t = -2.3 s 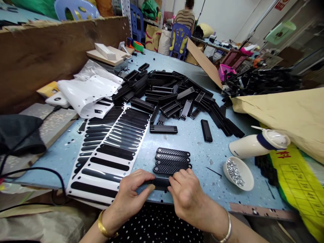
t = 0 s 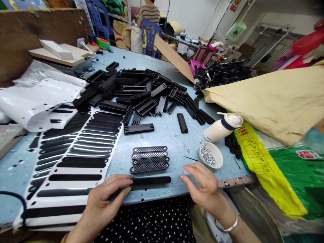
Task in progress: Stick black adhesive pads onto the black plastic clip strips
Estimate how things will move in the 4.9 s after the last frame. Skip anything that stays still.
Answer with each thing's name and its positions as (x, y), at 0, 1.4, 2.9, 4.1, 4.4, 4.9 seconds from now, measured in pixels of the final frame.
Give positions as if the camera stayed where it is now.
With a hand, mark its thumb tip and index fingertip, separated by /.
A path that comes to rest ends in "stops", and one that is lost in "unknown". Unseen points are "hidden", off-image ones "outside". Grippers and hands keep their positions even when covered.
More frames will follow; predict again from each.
black adhesive pad: (55, 211) outside (161, 173) (146, 165) (153, 160) (158, 164)
white backing sheet of black pads: (81, 165) (80, 176) (79, 166) stops
left hand: (130, 187)/(134, 183) outside/(24, 240) (95, 203)/(94, 190) (138, 163)/(134, 172) (129, 162)/(127, 155) (132, 168)/(136, 164)
right hand: (183, 177)/(179, 172) outside (159, 176)/(155, 171) (152, 168)/(146, 161) (161, 163)/(157, 161) (167, 164)/(163, 162)

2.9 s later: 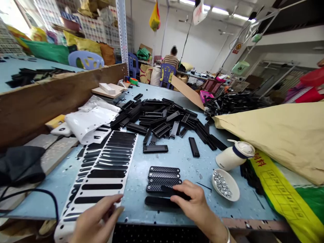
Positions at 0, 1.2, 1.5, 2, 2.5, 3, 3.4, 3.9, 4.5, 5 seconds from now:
black plastic clip strip: (156, 189) (156, 189) (156, 189) (164, 184) (161, 184) (160, 185) (160, 185) (160, 184) (160, 185) (166, 184)
black adhesive pad: (175, 192) (163, 180) (169, 177) (172, 182) (161, 181) (160, 182) (160, 182) (160, 181) (161, 181) (166, 181)
left hand: (120, 211)/(120, 197) (157, 178)/(153, 186) (149, 177)/(147, 170) (150, 184)/(153, 180) (148, 184)/(151, 184) stops
right hand: (174, 195)/(171, 189) (168, 185)/(164, 177) (177, 182)/(172, 179) (181, 184)/(178, 182) (171, 183)/(167, 182) (170, 184)/(166, 183) (170, 183)/(166, 184) (169, 183)/(165, 182) (169, 184)/(165, 182) (183, 184)/(179, 177)

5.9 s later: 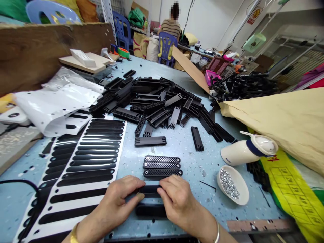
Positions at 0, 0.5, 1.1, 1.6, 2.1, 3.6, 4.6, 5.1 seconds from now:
black plastic clip strip: (151, 192) (149, 193) (156, 193) (159, 193) stops
black adhesive pad: (151, 190) (149, 191) (156, 191) (159, 191) stops
black adhesive pad: outside outside outside outside outside (165, 211) (184, 171) (169, 176)
white backing sheet of black pads: (87, 174) (87, 174) (87, 174) (87, 174) (91, 192) (93, 174) stops
right hand: (162, 189)/(157, 188) (159, 189)/(154, 191) (170, 187)/(168, 190) (161, 237)/outside outside (151, 220)/(146, 214) (187, 175)/(185, 172) (177, 178)/(174, 174)

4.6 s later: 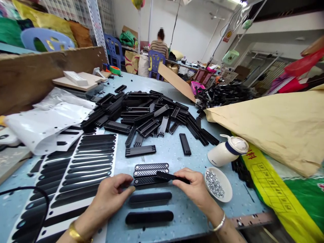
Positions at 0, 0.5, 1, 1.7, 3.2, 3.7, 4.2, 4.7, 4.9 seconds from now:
black plastic clip strip: (151, 182) (149, 184) (149, 186) (146, 187) (146, 186) stops
black adhesive pad: (172, 177) (158, 183) (149, 183) (145, 185) stops
right hand: (174, 180)/(172, 178) (165, 184)/(162, 181) (157, 184)/(154, 180) (154, 187)/(151, 184) (155, 184)/(152, 185) stops

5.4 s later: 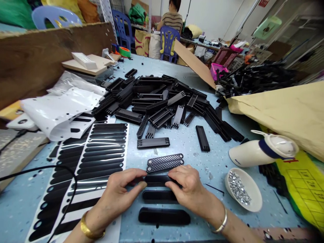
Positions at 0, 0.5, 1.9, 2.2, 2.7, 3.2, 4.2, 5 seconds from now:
black plastic clip strip: (157, 180) (159, 179) (161, 181) (166, 180) (167, 181) (170, 185) (177, 180) (176, 181)
black adhesive pad: (157, 178) (159, 177) (161, 178) (166, 177) (167, 179) (170, 183) (177, 178) (176, 178)
left hand: (145, 181)/(148, 175) (145, 181)/(152, 181) (145, 181)/(151, 181) (145, 181)/(151, 180) (145, 184)/(149, 175) (155, 195)/(165, 193) (170, 182)/(179, 179) (169, 180)/(177, 180)
right hand: (168, 181)/(166, 180) (167, 182)/(164, 177) (174, 181)/(166, 177) (190, 178)/(182, 174) (195, 178)/(186, 175) (186, 183)/(181, 175) (182, 182)/(179, 174) (182, 182)/(178, 177)

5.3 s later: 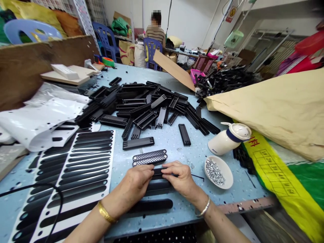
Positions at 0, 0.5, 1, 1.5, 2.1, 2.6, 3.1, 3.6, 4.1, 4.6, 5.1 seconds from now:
black plastic clip strip: (157, 174) (148, 178) stops
black plastic clip strip: (150, 160) (150, 160) (150, 160) (150, 160) (150, 160) (150, 160) (150, 160) (147, 161) (148, 164) (146, 165) (145, 167)
black adhesive pad: (157, 172) (149, 176) stops
black adhesive pad: hidden (99, 219) (99, 219) (102, 227) (122, 170) (150, 187) (147, 175) (165, 157) (161, 166) (152, 170) (151, 170)
white backing sheet of black pads: (84, 180) (84, 180) (79, 200) (74, 214) (67, 227) (77, 170) stops
left hand: (150, 174)/(159, 178) (94, 199)/(99, 188) outside outside outside (99, 225)/(103, 220) (134, 167)/(132, 173) (133, 165)/(136, 163) (134, 167)/(137, 163) (132, 168)/(136, 167) (131, 168)/(135, 167)
right hand: (163, 175)/(160, 173) (147, 211)/(139, 205) outside outside (77, 205)/(77, 199) (127, 214)/(122, 204) (157, 178)/(151, 174) (166, 157)/(164, 155) (161, 163)/(159, 160) (154, 164)/(150, 160) (153, 164)/(150, 161)

